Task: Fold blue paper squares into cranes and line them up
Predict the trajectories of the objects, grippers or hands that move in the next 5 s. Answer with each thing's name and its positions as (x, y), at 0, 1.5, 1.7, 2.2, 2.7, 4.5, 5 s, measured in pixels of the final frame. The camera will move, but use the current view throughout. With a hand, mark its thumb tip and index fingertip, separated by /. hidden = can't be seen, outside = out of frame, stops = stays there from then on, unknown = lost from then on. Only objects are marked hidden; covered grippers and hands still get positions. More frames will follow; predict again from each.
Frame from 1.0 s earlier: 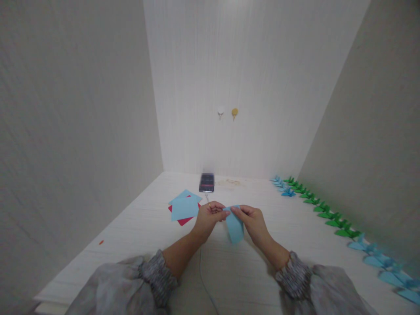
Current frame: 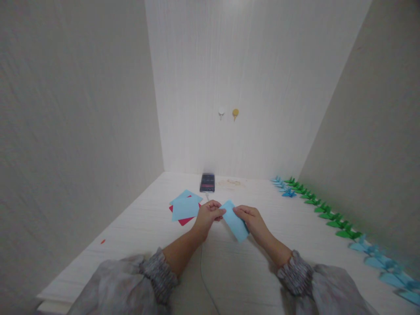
light blue origami paper: (234, 221) (231, 225) (231, 226) (231, 225) (231, 226) (236, 232) (238, 230)
left hand: (227, 210)/(222, 208) (231, 221)/(227, 211) stops
right hand: (234, 209)/(234, 218) (238, 216)/(239, 225) (239, 219)/(240, 227) (239, 220)/(242, 226) (239, 221)/(244, 226) (244, 236)/(232, 224) (253, 231)/(247, 224)

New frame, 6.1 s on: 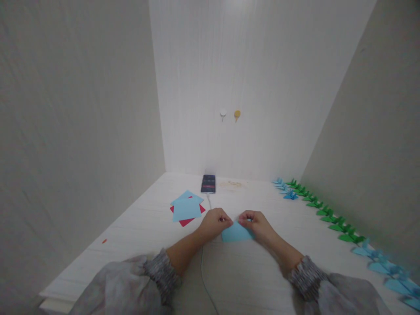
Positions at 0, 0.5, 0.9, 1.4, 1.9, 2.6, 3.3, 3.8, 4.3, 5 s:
light blue origami paper: (236, 233) (238, 236) (229, 208) (232, 214) (233, 216) (235, 217) (236, 214) (237, 214) (238, 215) (235, 214)
left hand: (232, 222)/(230, 224) (237, 225)/(236, 225) (224, 204)/(223, 205) (227, 211)/(228, 209) (228, 210)/(228, 214) (232, 216)/(229, 213) (233, 214)/(233, 211) (232, 213)/(234, 211) (232, 212)/(233, 214) (228, 214)/(233, 214)
right hand: (240, 220)/(240, 223) (239, 224)/(240, 225) (231, 209)/(230, 210) (236, 214)/(232, 210) (240, 214)/(236, 212) (238, 211)/(236, 215) (241, 209)/(237, 213) (241, 209)/(238, 213) (242, 210)/(238, 212) (242, 213)/(240, 212)

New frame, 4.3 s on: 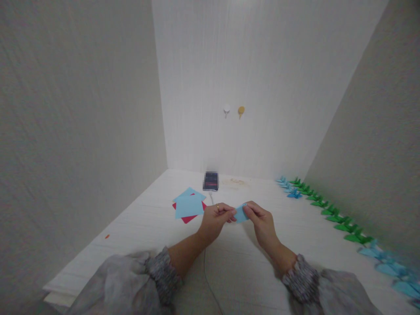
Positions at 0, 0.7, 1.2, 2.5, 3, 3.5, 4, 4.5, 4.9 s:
light blue origami paper: (241, 214) (238, 212) (237, 215) (241, 221) (239, 219) (234, 226) (229, 216) (235, 228) (229, 214)
left hand: (235, 211)/(236, 212) (231, 212)/(236, 212) (231, 214)/(235, 215) (237, 212)/(237, 215) (234, 211)/(232, 214) (235, 213)/(233, 214) (228, 204)/(226, 206) (234, 214)/(233, 218) (226, 204)/(225, 207)
right hand: (245, 208)/(241, 210) (245, 211)/(243, 211) (244, 213)/(243, 215) (243, 211)/(242, 217) (242, 210)/(243, 220) (236, 216)/(236, 226) (243, 209)/(240, 213) (238, 216)/(238, 223) (246, 209)/(245, 216)

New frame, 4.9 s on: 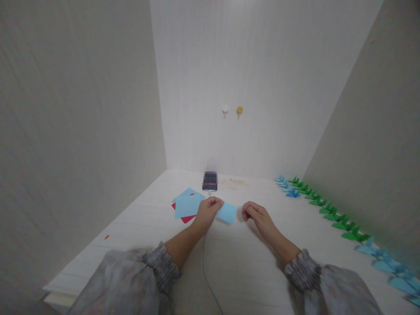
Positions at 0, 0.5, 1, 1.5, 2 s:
light blue origami paper: (227, 213) (238, 219) (240, 221) (229, 223) (232, 222)
left hand: (224, 202)/(224, 205) (232, 208)/(235, 205) (232, 212)/(236, 208) (225, 213)/(224, 216) (230, 212)/(226, 220)
right hand: (244, 207)/(243, 214) (241, 211)/(241, 216) (240, 212)/(241, 218) (234, 218)/(231, 207) (236, 217)/(233, 213)

